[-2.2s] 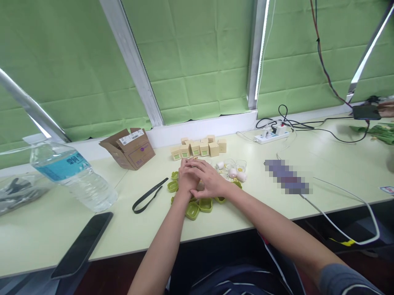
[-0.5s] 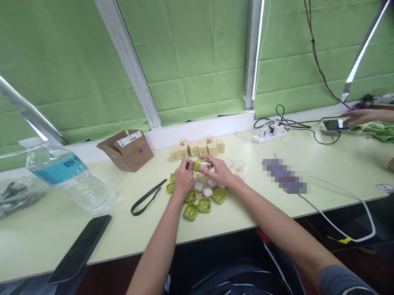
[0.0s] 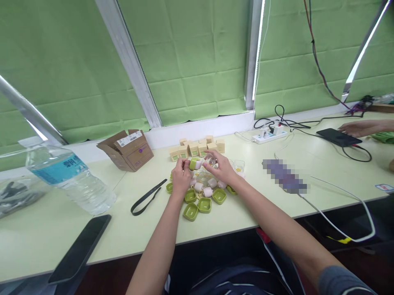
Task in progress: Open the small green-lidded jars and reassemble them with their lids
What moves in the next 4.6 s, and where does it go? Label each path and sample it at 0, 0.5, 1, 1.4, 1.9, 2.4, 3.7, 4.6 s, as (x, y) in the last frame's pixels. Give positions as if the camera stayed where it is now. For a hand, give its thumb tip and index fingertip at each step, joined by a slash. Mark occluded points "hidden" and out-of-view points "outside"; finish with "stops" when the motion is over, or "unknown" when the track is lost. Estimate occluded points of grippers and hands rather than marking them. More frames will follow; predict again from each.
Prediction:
right hand: (204, 164)/(204, 153) (207, 161)/(208, 151) (211, 157)/(211, 155) (214, 157)/(214, 157) (214, 158)/(211, 158) (215, 158)/(213, 159) (206, 162)/(203, 163) (198, 168)/(201, 164)

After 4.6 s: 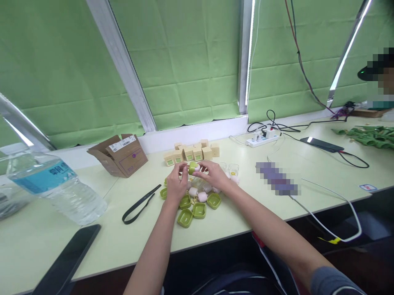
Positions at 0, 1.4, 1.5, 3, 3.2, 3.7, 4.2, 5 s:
pale pink rounded insert: (198, 168) (195, 171) (195, 171) (197, 167) (198, 165) (205, 161) (211, 160) hidden
left hand: (187, 168)/(188, 165) (193, 171)/(193, 167) (192, 171)/(193, 167) (197, 176)/(195, 163) (195, 175)/(193, 163) stops
right hand: (193, 173)/(196, 169) (194, 176)/(191, 168) (194, 176)/(192, 169) (195, 172)/(195, 165) (198, 170)/(198, 163) (203, 163)/(202, 158) (210, 161)/(210, 158) (209, 166)/(207, 164)

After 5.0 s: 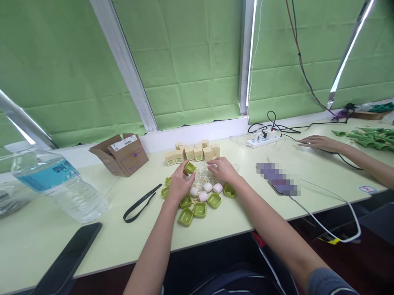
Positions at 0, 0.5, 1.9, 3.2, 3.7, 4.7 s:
small green square jar cap: (190, 169) (190, 169) (197, 169) stops
left hand: (194, 173)/(191, 160) (194, 174)/(191, 160) (198, 178)/(197, 162) (193, 171)/(197, 171) (194, 171)/(196, 170) (196, 173)/(198, 166)
right hand: (210, 166)/(207, 164) (211, 166)/(208, 166) (200, 171)/(198, 172) stops

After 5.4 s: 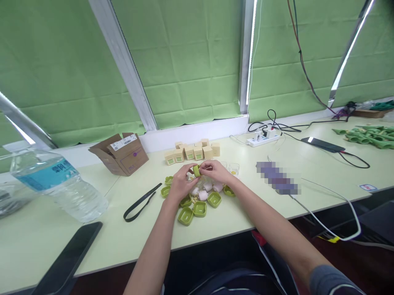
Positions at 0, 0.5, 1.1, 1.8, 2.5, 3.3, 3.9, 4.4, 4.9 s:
small green square jar cap: (196, 170) (188, 166) (173, 167) (173, 170) (176, 173) stops
small green square jar cap: (200, 209) (200, 209) (200, 209) (200, 209) (200, 209) (200, 209) (200, 209) (199, 210) (197, 200)
tiny gold pin: hidden hidden hidden hidden hidden hidden hidden (199, 186) (198, 169)
left hand: (198, 177)/(197, 165) (192, 171)/(188, 160) (180, 168)/(170, 163) (176, 169)/(175, 170) (172, 169)/(175, 172) (191, 179)/(188, 189) (180, 199)/(181, 198) (198, 208)/(197, 199) (197, 208)/(198, 194)
right hand: (199, 171)/(200, 172) (207, 162)/(207, 166) (205, 167)/(203, 166) (204, 166)/(201, 167) (202, 169)/(199, 172) (198, 178)/(202, 183) (201, 193)/(200, 194) (200, 186)/(201, 187) (198, 172)/(197, 171)

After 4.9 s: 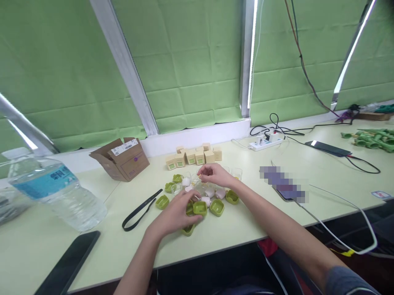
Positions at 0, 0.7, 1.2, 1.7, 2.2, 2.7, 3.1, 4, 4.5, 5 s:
small green square jar cap: (199, 208) (196, 175) (199, 177) (197, 175) (199, 174) (204, 177) (190, 173) (194, 173) stops
pale pink rounded insert: (210, 193) (210, 193) (210, 193) (210, 193) (210, 193) (210, 193) (209, 192) (202, 167) (200, 172) (199, 174)
left hand: (199, 217)/(200, 201) (199, 182)/(196, 169) (200, 183)/(201, 171) (197, 178)/(195, 173) (199, 175)/(197, 176) (196, 174)/(197, 171) (192, 173)/(192, 166) (195, 176)/(194, 166) stops
right hand: (200, 178)/(198, 177) (198, 178)/(198, 177) (201, 180)/(199, 181) (199, 177)/(196, 178) (204, 171)/(202, 167) (206, 175)/(200, 175) (205, 187)/(207, 186) (203, 171)/(200, 164) (200, 176)/(197, 168) (198, 177)/(195, 168)

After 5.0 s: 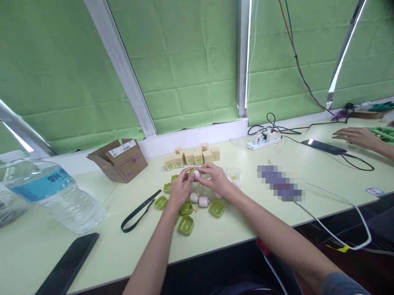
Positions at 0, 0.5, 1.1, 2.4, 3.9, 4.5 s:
right hand: (196, 178)/(193, 168) (196, 180)/(191, 172) (195, 178)/(192, 171) (198, 181)/(195, 175) (200, 181)/(197, 182) (196, 189)/(196, 173)

